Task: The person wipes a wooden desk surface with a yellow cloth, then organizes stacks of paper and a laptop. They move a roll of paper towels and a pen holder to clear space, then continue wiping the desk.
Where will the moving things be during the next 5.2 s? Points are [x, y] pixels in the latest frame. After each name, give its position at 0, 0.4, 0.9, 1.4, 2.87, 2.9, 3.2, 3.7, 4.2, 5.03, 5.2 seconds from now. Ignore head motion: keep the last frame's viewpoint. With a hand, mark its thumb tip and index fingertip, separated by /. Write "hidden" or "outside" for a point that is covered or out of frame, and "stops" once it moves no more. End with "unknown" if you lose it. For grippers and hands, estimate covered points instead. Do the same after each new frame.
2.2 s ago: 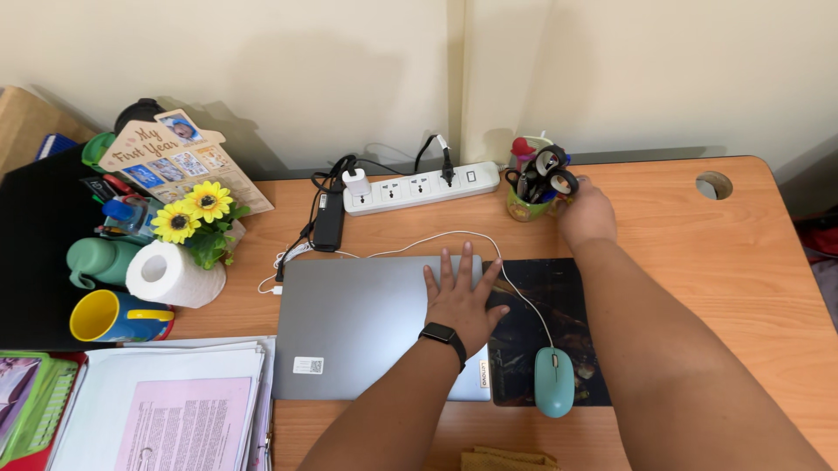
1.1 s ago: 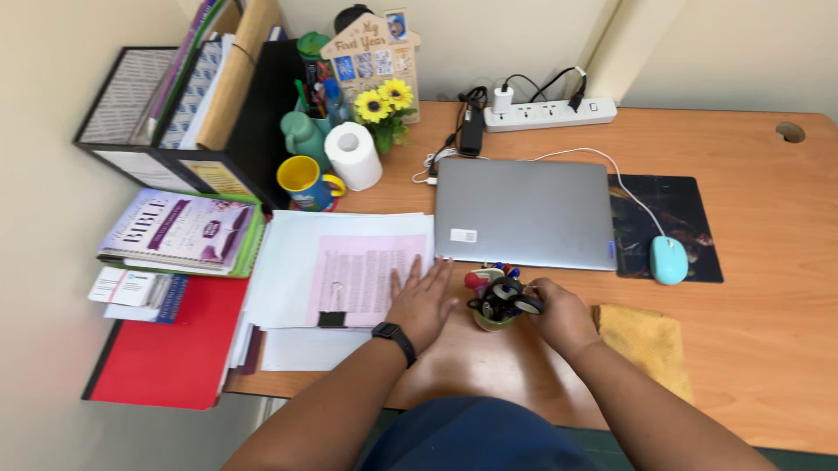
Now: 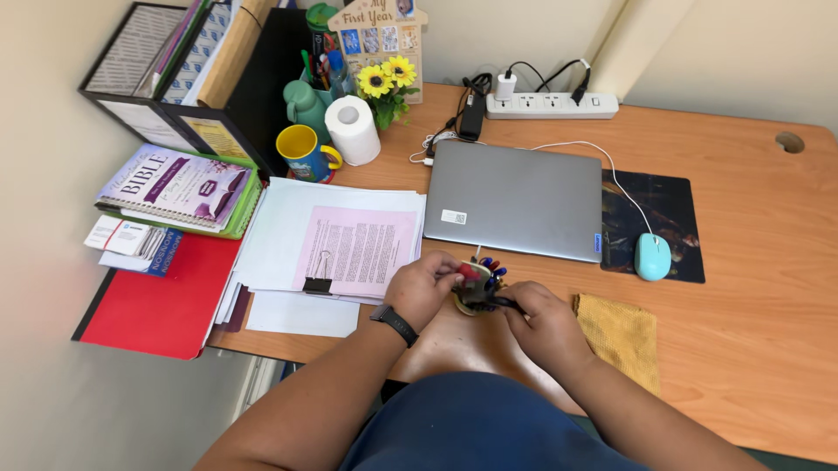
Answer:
green pen holder with scissors and pens: [477, 290] [484, 296] [486, 298] [473, 295] [435, 76] [435, 76] [427, 83] stops
white paper towel roll: [352, 130] [352, 130] [352, 130] [352, 130] [352, 130] [352, 130] [352, 130] [352, 130] [352, 120] [360, 158] [352, 164]
left hand: [457, 277]/[455, 266] [465, 287]/[464, 275] [453, 295]/[452, 280] [400, 259]/[397, 243] [385, 208]/[383, 201] [384, 208]/[383, 201] [383, 207]/[382, 201] [378, 163]/[377, 157] [347, 127]/[342, 104] [338, 170]/[341, 145] [333, 176]/[334, 150]
right hand: [503, 309]/[499, 292] [505, 308]/[512, 294] [534, 311]/[531, 290] [505, 307]/[502, 291] [457, 84]/[465, 86] [456, 84]/[465, 86] [448, 91]/[455, 90] [451, 91]/[457, 90] [441, 111]/[444, 112] [390, 106]/[394, 104] [387, 110]/[389, 106]

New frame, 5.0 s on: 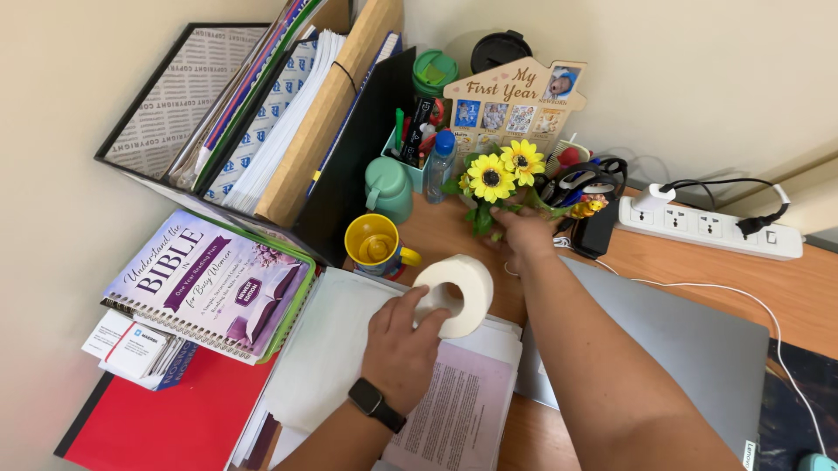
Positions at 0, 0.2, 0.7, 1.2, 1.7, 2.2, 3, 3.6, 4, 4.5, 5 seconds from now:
green pen holder with scissors and pens: [566, 188] [566, 188] [566, 188] [566, 188] [566, 188] [557, 189] [501, 179] [487, 189] stops
white paper towel roll: [453, 296] [440, 302] [427, 309] [409, 329] [438, 326] [460, 340] [460, 340] [464, 336] [520, 423] outside outside
small pot of yellow sunflowers: [501, 184] [500, 185] [476, 206] [447, 229] [439, 238] stops
left hand: [431, 340]/[445, 311] [423, 347]/[432, 317] [411, 359]/[421, 327] [392, 384]/[403, 353] [422, 382]/[436, 351] [441, 389]/[455, 360] [440, 386]/[456, 358] [448, 385]/[464, 359] outside/[528, 469] outside outside
right hand: [496, 210]/[499, 203] [491, 212]/[493, 204] [476, 226]/[474, 222] [438, 250]/[438, 249] [494, 277]/[494, 266] [534, 212]/[582, 187] [490, 203]/[519, 180] [515, 296]/[510, 273] outside/[547, 404] outside outside

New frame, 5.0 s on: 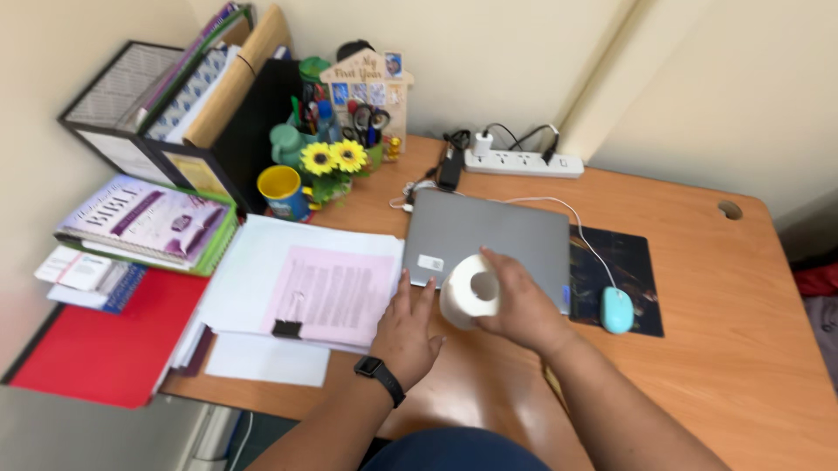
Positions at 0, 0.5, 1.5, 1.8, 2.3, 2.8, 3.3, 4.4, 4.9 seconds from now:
white paper towel roll: [473, 290] [565, 281] [641, 197] [654, 195] [633, 190] stops
teal wired mouse: [617, 309] [617, 309] [617, 309] [617, 309] [610, 326] [609, 315] [599, 315] stops
left hand: [442, 343]/[433, 281] [505, 336]/[523, 281] [559, 345]/[549, 309] [552, 344]/[541, 308] [516, 339]/[510, 302] [465, 324]/[468, 286] [471, 323]/[474, 287] [433, 249]/[408, 223] [430, 248]/[408, 236]
right hand: [476, 323]/[486, 248] [564, 308]/[603, 244] [639, 202]/[680, 167] [644, 201]/[680, 173] [595, 252]/[593, 242] [604, 258]/[602, 254] [609, 231]/[609, 237] [558, 291]/[568, 284] [557, 297]/[566, 297]

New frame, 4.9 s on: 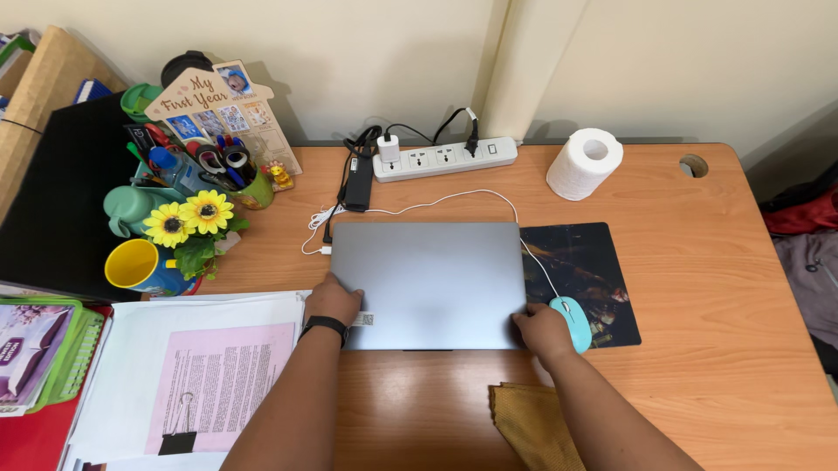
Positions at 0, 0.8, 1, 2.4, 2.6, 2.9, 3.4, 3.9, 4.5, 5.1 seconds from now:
yellow cloth: [530, 423] [530, 423] [530, 423] [474, 403] [535, 396] [370, 400] [598, 414] [513, 394] [541, 395] [592, 383]
left hand: [360, 294]/[333, 284] [368, 346]/[327, 312] [368, 349]/[331, 313] outside outside outside outside outside/[431, 438] [431, 456]/[436, 427] [438, 461]/[442, 432]
right hand: [517, 316]/[529, 308] [603, 331]/[610, 304] [602, 340]/[607, 313] [436, 452]/[425, 411] [503, 438]/[496, 395] [339, 456]/[317, 420] [552, 404]/[549, 380] [510, 454]/[489, 411] [560, 441]/[541, 420] [602, 437]/[594, 427]

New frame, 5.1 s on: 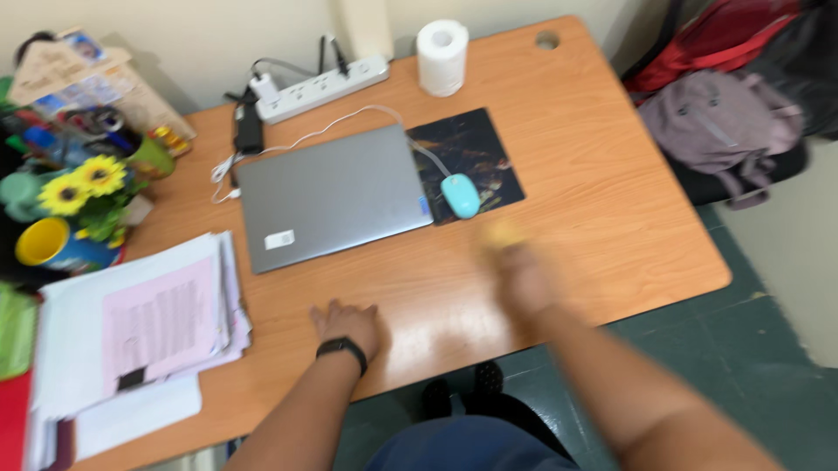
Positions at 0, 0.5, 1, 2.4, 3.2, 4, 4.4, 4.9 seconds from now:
white paper towel roll: [443, 58] [443, 58] [443, 58] [443, 58] [449, 45] [422, 133] [427, 135] [434, 124]
yellow cloth: [504, 239] [601, 244] [539, 227] [508, 65] [554, 26] [554, 23] [427, 74] [592, 43]
left hand: [366, 321]/[371, 305] [411, 304]/[417, 270] [491, 274]/[431, 240] [505, 217]/[464, 197] [481, 50]/[459, 16] [451, 120]/[432, 108] [458, 125]/[442, 107] [462, 116]/[445, 100]
right hand: [511, 273]/[506, 268] [594, 273]/[577, 247] [540, 262]/[525, 233] [514, 87]/[496, 71] [548, 45]/[536, 31] [531, 43]/[527, 44] [437, 90]/[417, 86] [586, 70]/[582, 49]

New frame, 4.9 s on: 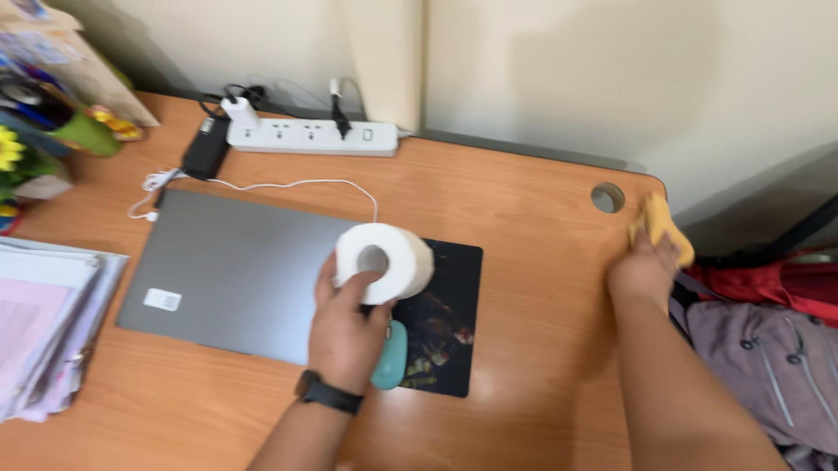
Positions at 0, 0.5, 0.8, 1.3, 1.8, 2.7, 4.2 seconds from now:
white paper towel roll: [384, 263] [345, 315] [330, 358] [285, 379] [213, 372] [44, 336] [93, 197]
yellow cloth: [660, 229] [714, 357] [428, 424] [652, 426] outside [93, 228] [141, 262]
left hand: [391, 299]/[379, 271] [320, 402]/[310, 369] [297, 470]/[284, 432] outside/[223, 468] outside/[125, 448] outside outside
right hand: [635, 256]/[646, 227] [680, 380]/[692, 358] [432, 463]/[418, 434] [588, 446]/[588, 416] outside [102, 251]/[98, 228] [104, 293]/[125, 277]

